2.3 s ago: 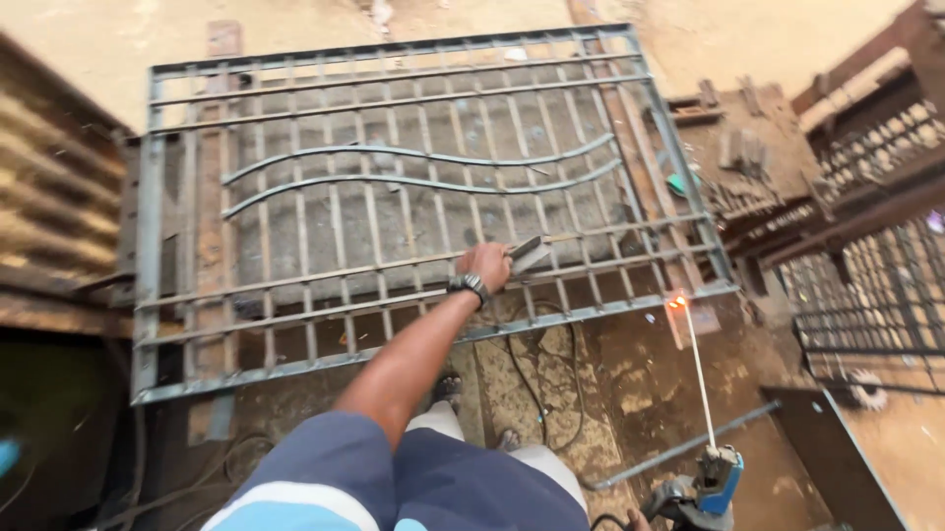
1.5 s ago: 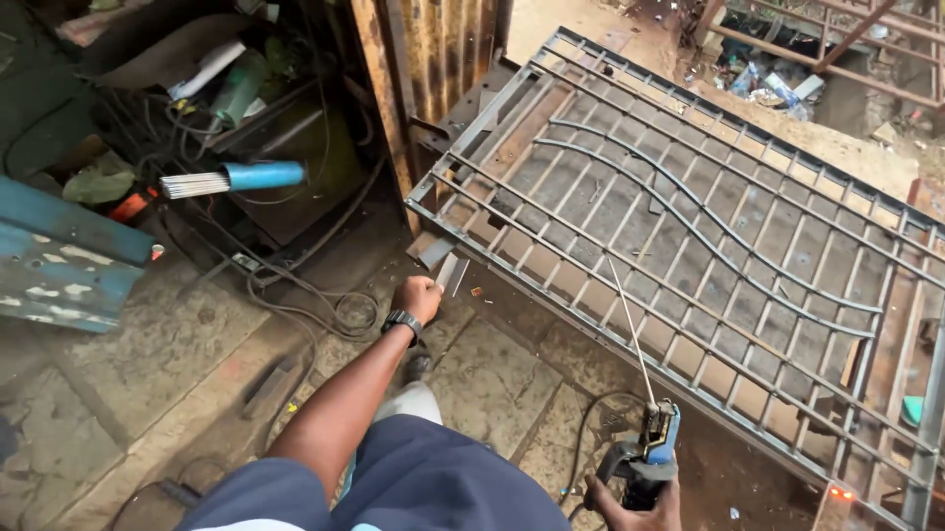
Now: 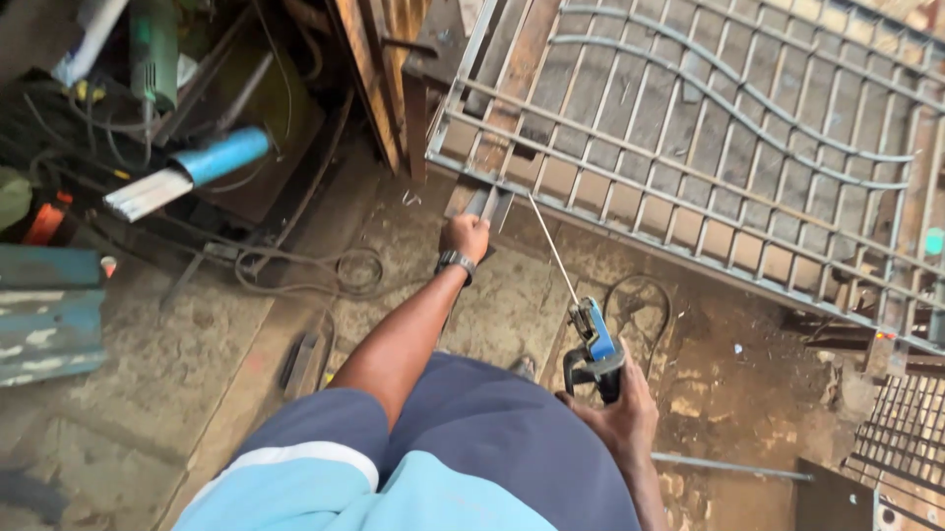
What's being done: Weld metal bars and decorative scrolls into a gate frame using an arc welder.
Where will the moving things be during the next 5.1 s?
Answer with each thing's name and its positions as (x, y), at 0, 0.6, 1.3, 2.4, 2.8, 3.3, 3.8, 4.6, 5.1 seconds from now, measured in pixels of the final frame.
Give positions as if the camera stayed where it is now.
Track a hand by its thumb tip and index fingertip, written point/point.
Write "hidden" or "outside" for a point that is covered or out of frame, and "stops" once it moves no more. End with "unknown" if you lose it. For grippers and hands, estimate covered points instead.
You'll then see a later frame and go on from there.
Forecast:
blue and black electrode holder with welding rod: (596, 348) (579, 332) (578, 329) (596, 333) (583, 337) (564, 345) stops
dark rectangular welding glass: hidden hidden hidden hidden hidden (406, 207) (558, 217) stops
short steel angle piece: (492, 207) (495, 205) (497, 202) (492, 202) (494, 203) (511, 203) hidden hidden hidden
left hand: (487, 220)/(480, 231) (487, 218)/(483, 224) (487, 216)/(480, 221) (484, 215)/(477, 224) (488, 218)/(473, 229) (394, 189)/(398, 188) (535, 222)/(534, 214) stops
right hand: (561, 396)/(622, 341) (548, 383)/(608, 324) (548, 377)/(602, 326) (553, 379)/(609, 333) (541, 383)/(587, 337) (525, 387)/(581, 344) (524, 381)/(584, 339) (521, 380)/(575, 343) (525, 381)/(564, 347)

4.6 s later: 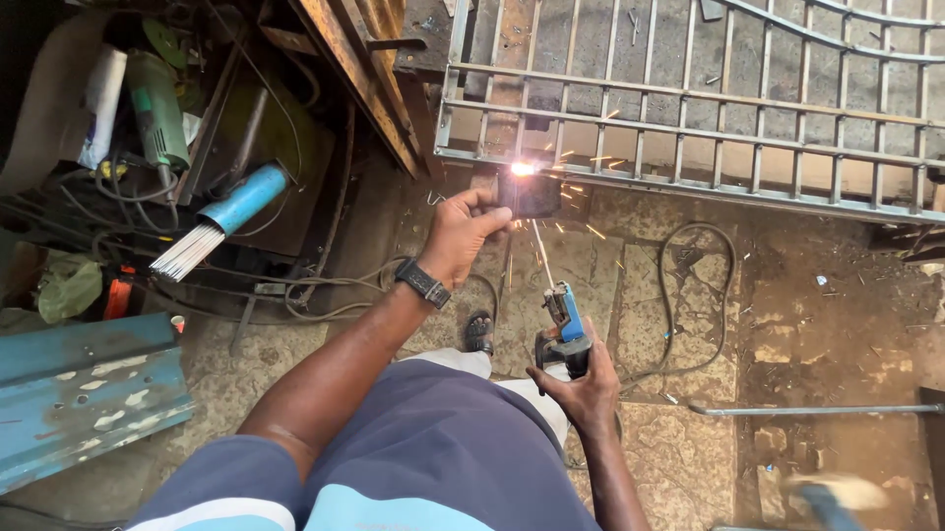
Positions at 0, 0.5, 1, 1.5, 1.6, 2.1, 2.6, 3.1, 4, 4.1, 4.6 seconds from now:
blue and black electrode holder with welding rod: (569, 326) (575, 328) (583, 330) (582, 329) (581, 328) (581, 326) (580, 322) (579, 320) (577, 306) (592, 302) (575, 266)
dark rectangular welding glass: (530, 195) (529, 195) (527, 195) (525, 195) (526, 196) (526, 198) (529, 197) (525, 196) (504, 191) (515, 188) (446, 151)
left hand: (507, 213)/(508, 206) (506, 213)/(507, 204) (505, 212)/(504, 205) (503, 212)/(501, 205) (503, 213)/(503, 204) (504, 214)/(504, 204) (504, 214)/(506, 202) (501, 214)/(503, 201) (497, 214)/(498, 203) (494, 208)/(494, 201) (441, 176)/(434, 172)
right hand: (532, 371)/(584, 324) (535, 372)/(573, 330) (541, 371)/(575, 331) (539, 370)/(572, 330) (539, 369)/(573, 330) (540, 367)/(571, 327) (536, 364)/(569, 326) (537, 361)/(570, 323) (537, 351)/(570, 311) (549, 345)/(588, 295) (598, 304)/(604, 235)

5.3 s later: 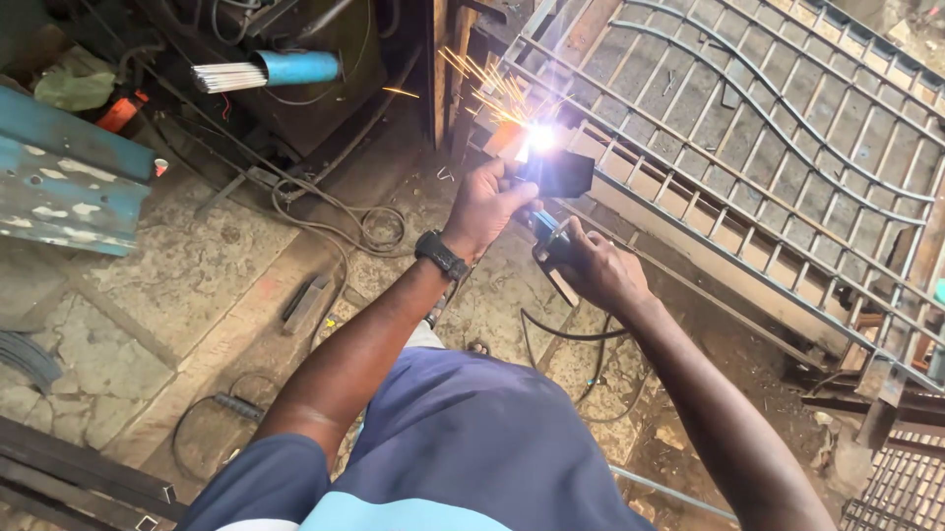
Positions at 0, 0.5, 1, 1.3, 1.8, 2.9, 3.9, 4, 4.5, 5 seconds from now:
blue and black electrode holder with welding rod: (551, 239) (550, 243) (544, 242) (547, 245) (537, 245) stops
dark rectangular welding glass: (561, 174) (561, 180) (562, 176) (564, 178) (563, 180) (564, 178) (563, 181) (564, 179) (520, 145) (452, 121)
left hand: (533, 186)/(536, 174) (534, 191)/(535, 179) (535, 191)/(539, 177) (533, 193)/(538, 167) (533, 192)/(538, 178) (537, 190)/(541, 178) (539, 189)/(544, 170) (536, 190)/(541, 175) (502, 163)/(500, 154) (454, 141)/(451, 138)
right hand: (557, 265)/(572, 216) (545, 251)/(545, 212) (541, 255)/(547, 215) (540, 257)/(545, 240) (531, 257)/(542, 241) (534, 239)/(544, 236) (524, 251)/(552, 238) (534, 253)/(549, 237) (541, 271)/(558, 218) (541, 276)/(561, 226)

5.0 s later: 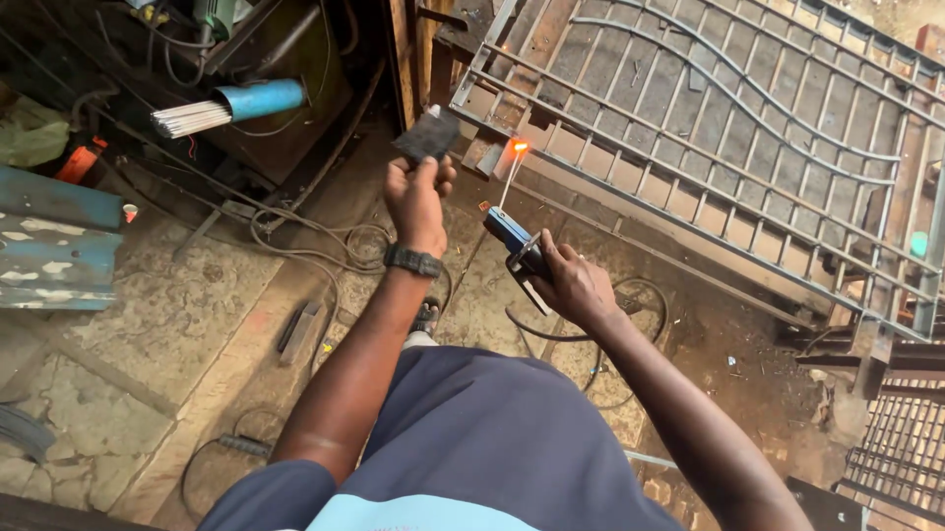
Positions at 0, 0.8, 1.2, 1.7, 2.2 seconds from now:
blue and black electrode holder with welding rod: (521, 246) (598, 250) (613, 266) (680, 287) hidden
dark rectangular welding glass: (428, 137) (525, 172) (523, 171) (480, 151) (441, 99)
left hand: (432, 158)/(429, 154) (501, 187)/(506, 180) (499, 188)/(502, 181) (465, 163)/(468, 161) (433, 121)/(433, 116)
right hand: (533, 281)/(547, 229) (592, 275)/(604, 248) (603, 295)/(619, 269) (672, 297)/(662, 283) (608, 337)/(604, 298)

